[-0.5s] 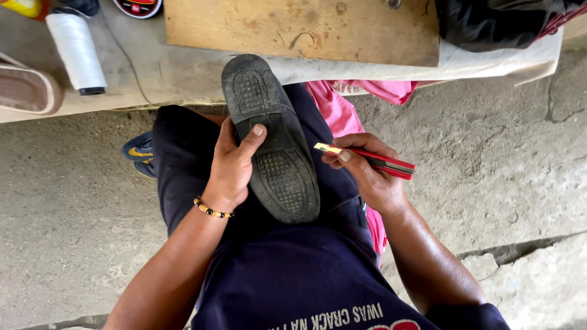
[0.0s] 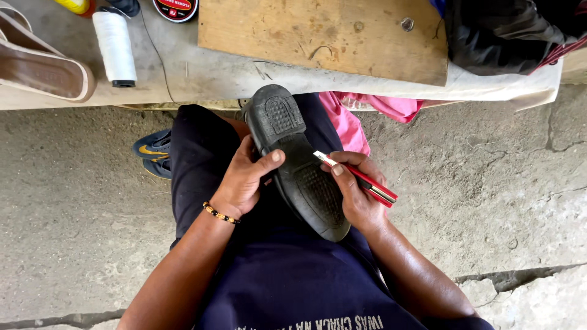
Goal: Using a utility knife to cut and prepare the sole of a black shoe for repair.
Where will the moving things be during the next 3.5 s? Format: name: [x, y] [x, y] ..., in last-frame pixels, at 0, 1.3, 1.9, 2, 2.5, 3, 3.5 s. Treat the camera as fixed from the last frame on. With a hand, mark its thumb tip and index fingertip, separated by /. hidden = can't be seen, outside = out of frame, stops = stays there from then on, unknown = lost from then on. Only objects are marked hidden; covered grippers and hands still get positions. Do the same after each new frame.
black shoe: [296, 162] [239, 162] [246, 167] [247, 167] stops
red utility knife: [358, 179] [264, 176] [269, 182] [271, 183] [282, 189] [289, 198] [296, 202]
left hand: [286, 151]/[273, 135] [221, 172]/[214, 149] [228, 178]/[220, 156] [227, 179]/[219, 156] [229, 180]/[221, 156] [230, 179]/[221, 155] [229, 173]/[220, 154]
right hand: [333, 164]/[330, 154] [235, 173]/[231, 164] [241, 182]/[235, 172] [243, 182]/[237, 173] [254, 188]/[247, 178] [263, 195]/[256, 186] [269, 199]/[265, 189]

